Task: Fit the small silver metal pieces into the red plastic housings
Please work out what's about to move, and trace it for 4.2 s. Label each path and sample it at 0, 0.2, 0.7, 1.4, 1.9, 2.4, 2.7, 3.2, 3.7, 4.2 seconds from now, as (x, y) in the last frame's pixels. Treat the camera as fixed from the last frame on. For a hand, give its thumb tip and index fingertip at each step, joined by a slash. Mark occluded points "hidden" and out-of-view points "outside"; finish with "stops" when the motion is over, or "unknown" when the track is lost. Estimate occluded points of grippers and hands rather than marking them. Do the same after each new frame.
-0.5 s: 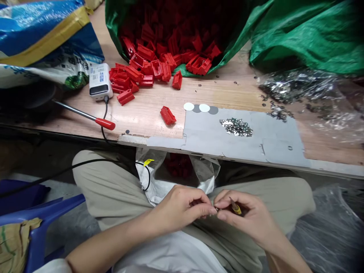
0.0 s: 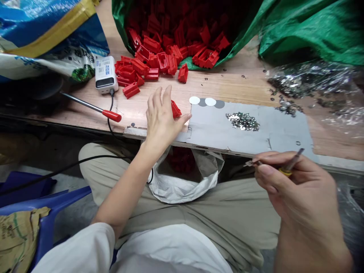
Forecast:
small yellow-collared screwdriver: (290, 165) (302, 164) (290, 155) (268, 145) (241, 141) (236, 151) (232, 155) (226, 153) (234, 164) (247, 144)
red plastic housing: (176, 110) (177, 112) (181, 132) (187, 142) (195, 149) (199, 158) (197, 157) (200, 162) (208, 163) (208, 139)
small silver metal clip: (250, 163) (259, 162) (251, 153) (228, 142) (209, 139) (207, 144) (205, 145) hidden hidden hidden
left hand: (193, 112)/(177, 87) (189, 114)/(183, 100) (184, 115)/(185, 120) (177, 130)/(188, 134) (180, 127)/(198, 150) (198, 128)/(202, 159) (201, 129)/(204, 155) (207, 132)/(204, 158) (202, 167)/(215, 156) (206, 145)/(211, 134)
right hand: (255, 163)/(262, 160) (263, 162)/(273, 159) (253, 153)/(260, 147) (232, 143)/(239, 139) (214, 138)/(217, 141) (214, 146)/(215, 153) (211, 150)/(209, 157) (209, 148)/(217, 160) (218, 159)/(209, 158) (227, 138)/(223, 136)

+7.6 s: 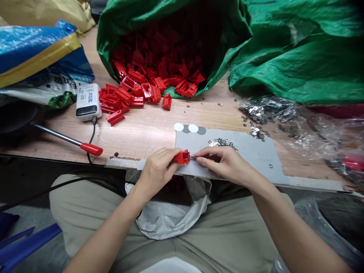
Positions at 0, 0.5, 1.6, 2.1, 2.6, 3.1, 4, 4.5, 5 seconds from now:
small yellow-collared screwdriver: (205, 157) (204, 158) (207, 159) (206, 160) (206, 162) (206, 162) (206, 162) (204, 161) (212, 162)

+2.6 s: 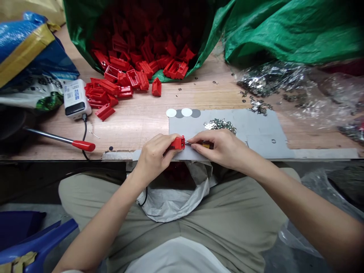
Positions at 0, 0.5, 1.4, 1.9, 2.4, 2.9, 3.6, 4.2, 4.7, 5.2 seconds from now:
small yellow-collared screwdriver: (202, 145) (202, 144) (202, 145) (200, 144) (207, 143) (197, 173) (242, 163) (194, 123) (166, 101) (219, 156)
red plastic housing: (179, 143) (179, 143) (179, 144) (179, 144) (175, 141) (175, 160) (186, 177) hidden hidden hidden
red plastic housing: (156, 87) (156, 87) (156, 87) (156, 87) (156, 87) (156, 87) (156, 87) (156, 87) (165, 101) (193, 155)
left hand: (180, 147)/(182, 140) (180, 147)/(182, 139) (180, 148)/(182, 141) (179, 147)/(183, 141) (177, 144)/(171, 137) (176, 150)/(181, 166) (189, 186)/(181, 176) unknown
right hand: (194, 145)/(188, 145) (193, 144)/(188, 147) (193, 145)/(189, 148) (193, 143)/(189, 147) (197, 145)/(190, 140) (198, 172)/(180, 156) (235, 145)/(227, 131) (157, 96)/(165, 98) (153, 105)/(160, 114) (206, 148)/(205, 156)

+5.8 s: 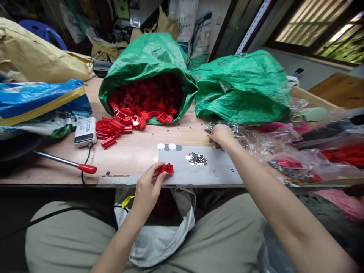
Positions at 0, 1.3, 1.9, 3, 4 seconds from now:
small yellow-collared screwdriver: (210, 133) (190, 171) (189, 181) (184, 149) (176, 167)
red plastic housing: (167, 169) (172, 177) (177, 189) (163, 172) (160, 170)
left hand: (165, 173)/(165, 164) (170, 185)/(171, 172) (171, 196)/(175, 183) (162, 175)/(167, 165) (161, 174)/(164, 165)
right hand: (209, 136)/(210, 136) (179, 173)/(181, 181) (179, 186)/(178, 189) (189, 154)/(187, 154) (168, 167)/(172, 173)

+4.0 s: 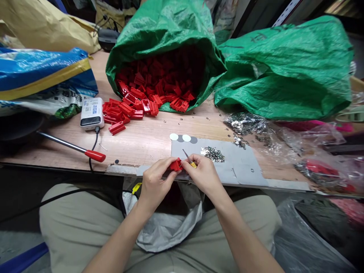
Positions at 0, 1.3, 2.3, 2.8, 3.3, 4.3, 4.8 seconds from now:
right hand: (182, 161)/(186, 167) (191, 168)/(182, 167) (191, 167)/(182, 167) (190, 167)/(182, 166) (190, 167)/(182, 171) (189, 166)/(187, 175) (188, 166)/(187, 176)

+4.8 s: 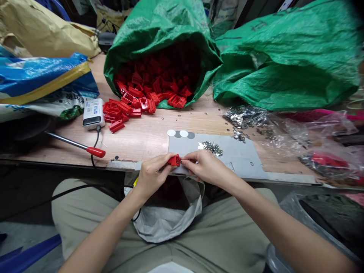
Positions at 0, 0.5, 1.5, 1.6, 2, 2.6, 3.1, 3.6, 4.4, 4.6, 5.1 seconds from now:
small yellow-collared screwdriver: (188, 160) (186, 159) (185, 175) (184, 175) hidden hidden hidden (261, 135) (243, 130) (205, 150) (195, 158)
red plastic housing: (175, 161) (174, 161) (173, 169) (173, 168) (176, 175) hidden hidden hidden hidden hidden hidden
red plastic housing: (178, 102) (178, 102) (178, 102) (178, 102) (178, 102) (172, 100) (174, 166) (175, 160) stops
small silver metal clip: hidden hidden hidden hidden hidden hidden hidden hidden (221, 133) (188, 151) (181, 154)
left hand: (170, 164)/(177, 154) (170, 163)/(178, 155) (169, 165)/(174, 169) (169, 165)/(173, 171) (172, 169)/(173, 182) (178, 196)/(183, 187) (176, 169)/(172, 156) (176, 164)/(177, 155) (176, 164)/(172, 155) (176, 164)/(172, 157) (175, 165)/(175, 157)
right hand: (183, 160)/(183, 170) (185, 160)/(180, 165) (185, 178)/(175, 162) (185, 177)/(175, 162) (192, 163)/(185, 153) (176, 104)/(173, 104) (200, 173)/(190, 169) (249, 134)/(245, 134) (221, 129)/(225, 129) (190, 146)/(193, 142) (182, 153)/(185, 151)

